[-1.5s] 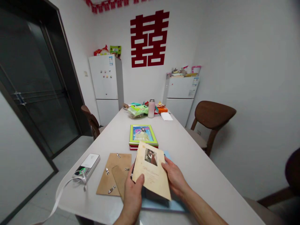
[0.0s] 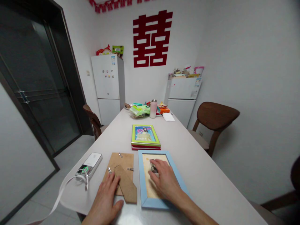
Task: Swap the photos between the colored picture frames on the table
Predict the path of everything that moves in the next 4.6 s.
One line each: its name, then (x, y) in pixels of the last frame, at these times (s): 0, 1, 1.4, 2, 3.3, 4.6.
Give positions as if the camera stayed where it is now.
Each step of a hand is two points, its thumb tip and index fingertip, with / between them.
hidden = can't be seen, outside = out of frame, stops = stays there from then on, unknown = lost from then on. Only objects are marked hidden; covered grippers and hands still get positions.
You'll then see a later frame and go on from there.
brown backing board with stand: (120, 173) (161, 174) (161, 172) stops
left hand: (118, 201)/(120, 178) (156, 197)/(154, 181) (156, 195)/(156, 184) (161, 208)/(157, 194) (158, 208)/(157, 188) (161, 213)/(159, 192)
right hand: (151, 173)/(149, 162) (176, 191)/(166, 179) (173, 178)/(166, 172) (169, 166)/(168, 171) (154, 175)/(149, 173) (156, 154)/(156, 155)

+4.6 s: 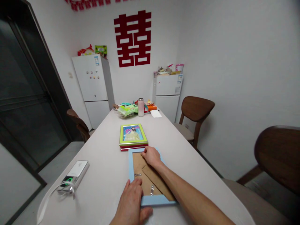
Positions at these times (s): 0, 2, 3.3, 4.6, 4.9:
lime green picture frame: (133, 134) (133, 132) (135, 181) stops
right hand: (144, 153)/(144, 153) (138, 145)/(136, 140) (154, 174)/(150, 168) (125, 177)/(126, 179) (131, 165)/(130, 166)

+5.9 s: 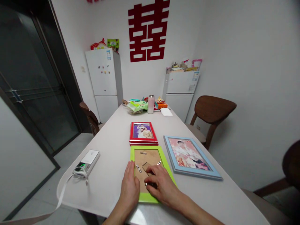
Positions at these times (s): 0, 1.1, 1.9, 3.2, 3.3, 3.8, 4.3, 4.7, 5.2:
lime green picture frame: (150, 171) (150, 171) (154, 172) (152, 175) (152, 194) stops
brown backing board with stand: (149, 169) (120, 169) (111, 175) (106, 175) stops
photo of girl in yellow dress with cream insert card: hidden (150, 170) (147, 170) (128, 168) (130, 167) (144, 159) (143, 167) (141, 165) (141, 170)
left hand: (134, 180)/(134, 163) (115, 166)/(116, 168) (130, 181)/(128, 166) (121, 175)/(119, 168) (121, 175)/(120, 167) (126, 169)/(123, 157) (132, 175)/(135, 167) (124, 164)/(127, 159) (130, 171)/(135, 167)
right hand: (149, 186)/(146, 183) (162, 169)/(160, 162) (169, 168)/(168, 154) (164, 171)/(162, 165) (158, 169)/(156, 161) (151, 163)/(144, 161) (149, 169)/(146, 161) (151, 166)/(146, 159) (152, 165)/(149, 158)

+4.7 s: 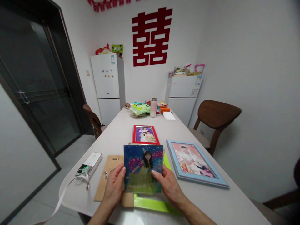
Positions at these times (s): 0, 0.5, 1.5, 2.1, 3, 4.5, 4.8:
brown backing board with stand: (112, 176) (112, 176) (112, 176) (112, 176) (112, 177) (149, 169) (155, 174)
photo of girl in yellow dress with cream insert card: (143, 169) (144, 174) (178, 188) (159, 175) (153, 176) hidden hidden
left hand: (126, 167)/(130, 163) (133, 175)/(138, 171) (161, 199)/(172, 195) (138, 192)/(138, 176) (129, 210)/(127, 180) (143, 191)/(142, 169) (153, 200)/(150, 180)
right hand: (154, 170)/(149, 163) (155, 169)/(151, 162) (163, 163)/(152, 164) (162, 163)/(161, 161) (153, 165)/(153, 159) (166, 183)/(155, 167) (173, 193)/(162, 177)

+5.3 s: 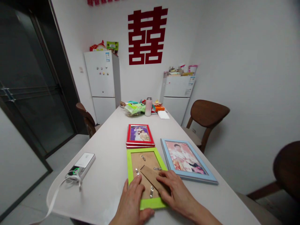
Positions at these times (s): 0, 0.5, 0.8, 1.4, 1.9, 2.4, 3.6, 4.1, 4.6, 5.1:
lime green picture frame: (147, 174) (150, 172) (149, 174) (149, 174) (149, 174) (149, 174) (148, 173) (149, 170) (171, 159) (185, 154)
left hand: (152, 213)/(146, 190) (147, 211)/(144, 197) (147, 211)/(145, 197) (147, 212)/(144, 195) (147, 212)/(144, 193) (146, 215)/(143, 199) (145, 211)/(142, 200) (151, 204)/(150, 194) (177, 185)/(162, 161) (175, 169)/(172, 156)
right hand: (162, 187)/(155, 178) (161, 166)/(157, 167) (161, 168)/(159, 171) (147, 159)/(144, 160) (141, 152)/(142, 153) (141, 167)/(141, 169) (155, 199)/(147, 199) (175, 170)/(172, 162) (178, 165)/(167, 159) (199, 153)/(198, 148)

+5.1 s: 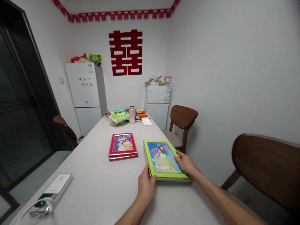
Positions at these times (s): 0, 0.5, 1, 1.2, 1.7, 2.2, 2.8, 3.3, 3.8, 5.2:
red picture frame with purple wedding photo: (123, 144) (123, 144) (122, 156) (116, 165) (121, 193) (121, 195) stops
left hand: (155, 176)/(152, 163) (129, 165)/(128, 162) (111, 166)/(114, 164) (106, 173)/(106, 168) outside/(142, 211) outside/(146, 219) (107, 200)/(107, 182) (106, 201)/(107, 182) (105, 200)/(106, 183) (111, 197)/(108, 181)
right hand: (176, 156)/(175, 151) (139, 159)/(136, 151) (124, 175)/(120, 169) (118, 181)/(117, 167) (135, 184)/(131, 174) (141, 191)/(137, 183) (136, 182)/(135, 186) (117, 218)/(115, 213) (109, 191)/(111, 192) (130, 196)/(129, 189)

